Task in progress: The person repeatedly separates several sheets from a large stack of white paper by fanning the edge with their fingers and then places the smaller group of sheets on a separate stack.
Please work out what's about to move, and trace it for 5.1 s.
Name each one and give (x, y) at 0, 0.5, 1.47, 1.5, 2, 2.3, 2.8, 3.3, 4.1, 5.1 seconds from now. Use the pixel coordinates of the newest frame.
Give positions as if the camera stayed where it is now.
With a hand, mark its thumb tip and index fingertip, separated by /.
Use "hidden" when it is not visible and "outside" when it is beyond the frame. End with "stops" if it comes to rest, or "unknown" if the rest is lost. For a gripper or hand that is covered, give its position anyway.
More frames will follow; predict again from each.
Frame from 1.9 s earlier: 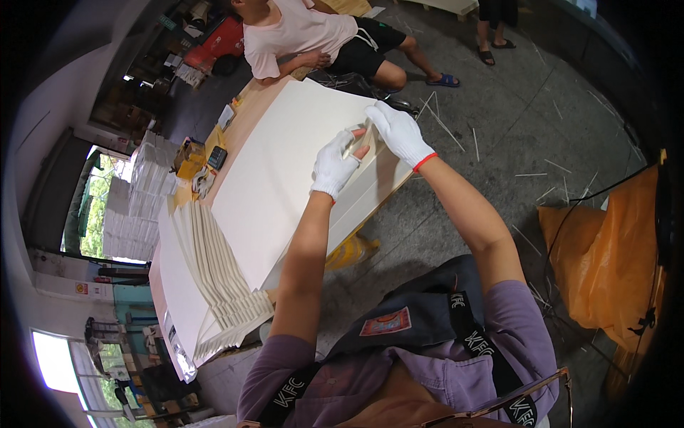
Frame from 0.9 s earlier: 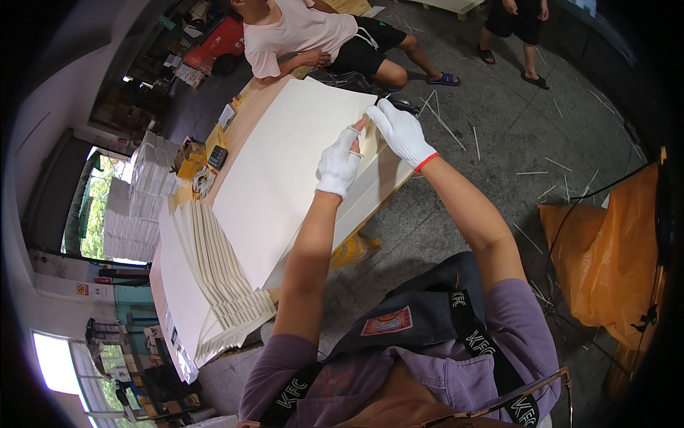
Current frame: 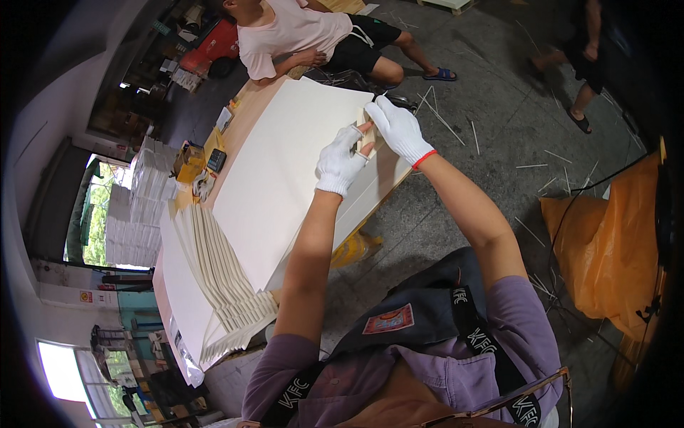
bunch of white paper sheets: (280, 175) (279, 175) (278, 173) (279, 172) (280, 172) (280, 172) (280, 172) (280, 171) (281, 169) (292, 192)
left hand: (369, 145)/(369, 125) (368, 145)/(367, 124) (360, 135)/(354, 121) (359, 132)/(353, 119) (364, 148)/(360, 134) (360, 145)/(356, 129) (368, 149)/(365, 129) (364, 145)/(366, 129) (366, 146)/(372, 127) (300, 274)/(313, 258)
right hand: (369, 109)/(377, 110) (369, 110)/(376, 110) (377, 130)/(389, 121) (376, 129)/(387, 121) (369, 108)/(375, 112) (370, 110)/(377, 111) (370, 111)/(376, 109) (371, 112)/(376, 109) (374, 112)/(381, 113) (354, 181)/(349, 177)

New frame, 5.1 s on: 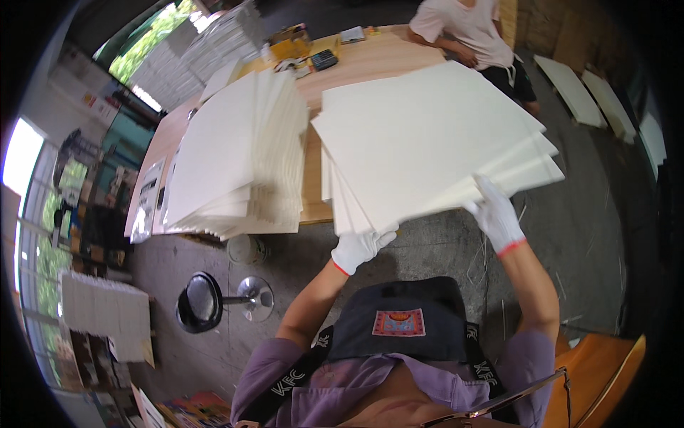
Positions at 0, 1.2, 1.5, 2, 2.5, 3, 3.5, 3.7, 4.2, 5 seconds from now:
bunch of white paper sheets: (425, 141) (164, 112) (212, 146) (207, 145) (227, 131) stops
left hand: (359, 210)/(381, 206) (158, 191)/(165, 175) (198, 200)/(202, 194) (193, 199)/(202, 190) (338, 276)/(336, 274) (484, 155)/(486, 149) (488, 158)/(494, 149) (491, 164)/(495, 149) (494, 158)/(498, 141) (494, 162)/(499, 150)
right hand: (482, 177)/(473, 171) (214, 141)/(221, 135) (248, 155)/(256, 159) (249, 144)/(246, 149) (471, 188)/(462, 191) (514, 164)/(524, 172) (519, 138)/(516, 151) stops

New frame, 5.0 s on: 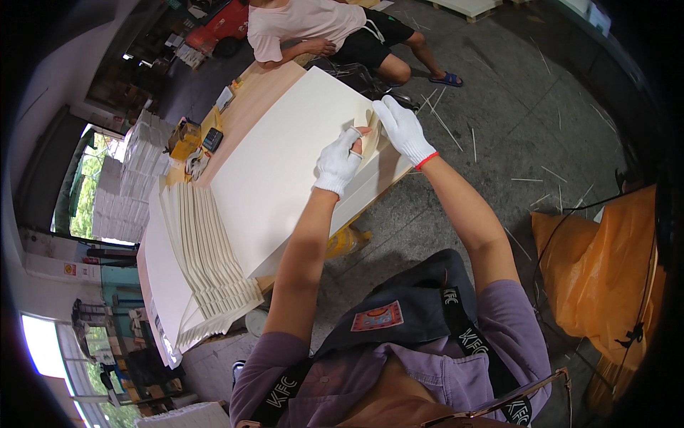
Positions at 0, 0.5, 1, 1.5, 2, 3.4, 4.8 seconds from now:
right hand: (377, 105)/(381, 110) (378, 104)/(382, 110) (377, 106)/(382, 110) (387, 108)/(394, 111) (380, 128)/(396, 118) (378, 107)/(382, 109) (382, 106)/(387, 114)

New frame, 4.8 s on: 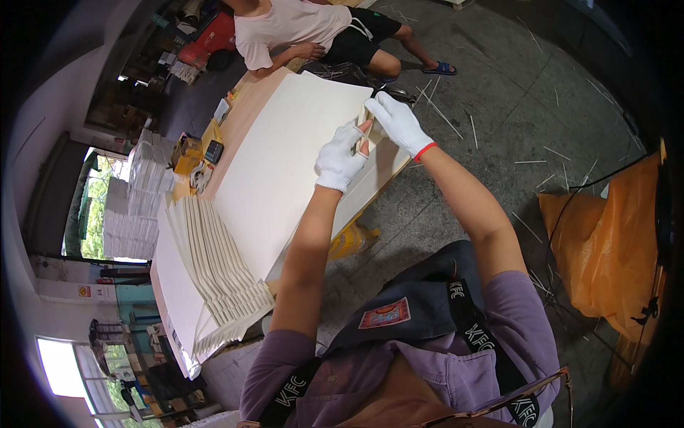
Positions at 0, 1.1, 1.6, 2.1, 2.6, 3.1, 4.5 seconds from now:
left hand: (366, 143)/(368, 122) (363, 150)/(363, 129) (356, 137)/(355, 118) (361, 141)/(356, 123) (357, 139)/(356, 122) (363, 143)/(363, 123) (330, 204)/(321, 190)
right hand: (371, 102)/(377, 109) (375, 162)/(370, 139) (377, 126)/(393, 117) (365, 105)/(369, 107) (366, 107)/(372, 105) (367, 108)/(373, 106) (330, 166)/(329, 169)

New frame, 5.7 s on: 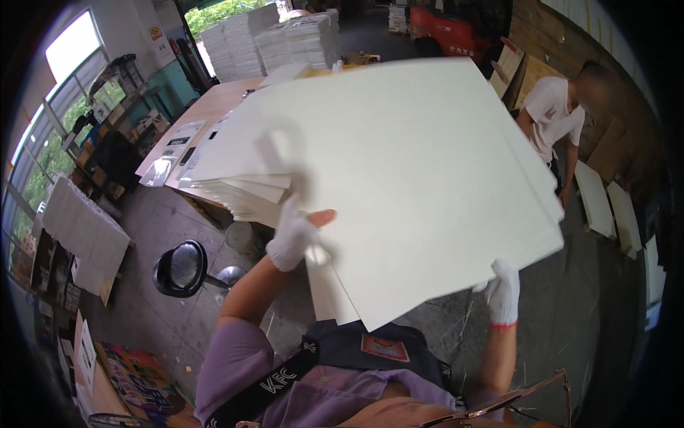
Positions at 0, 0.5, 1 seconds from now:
bunch of white paper sheets: (411, 182) (248, 75) (267, 128)
left hand: (318, 211)/(320, 190) (216, 144)/(228, 135) (233, 165)/(240, 162)
right hand: (496, 263)/(486, 248) (282, 122)/(287, 126) (295, 146)/(299, 156)

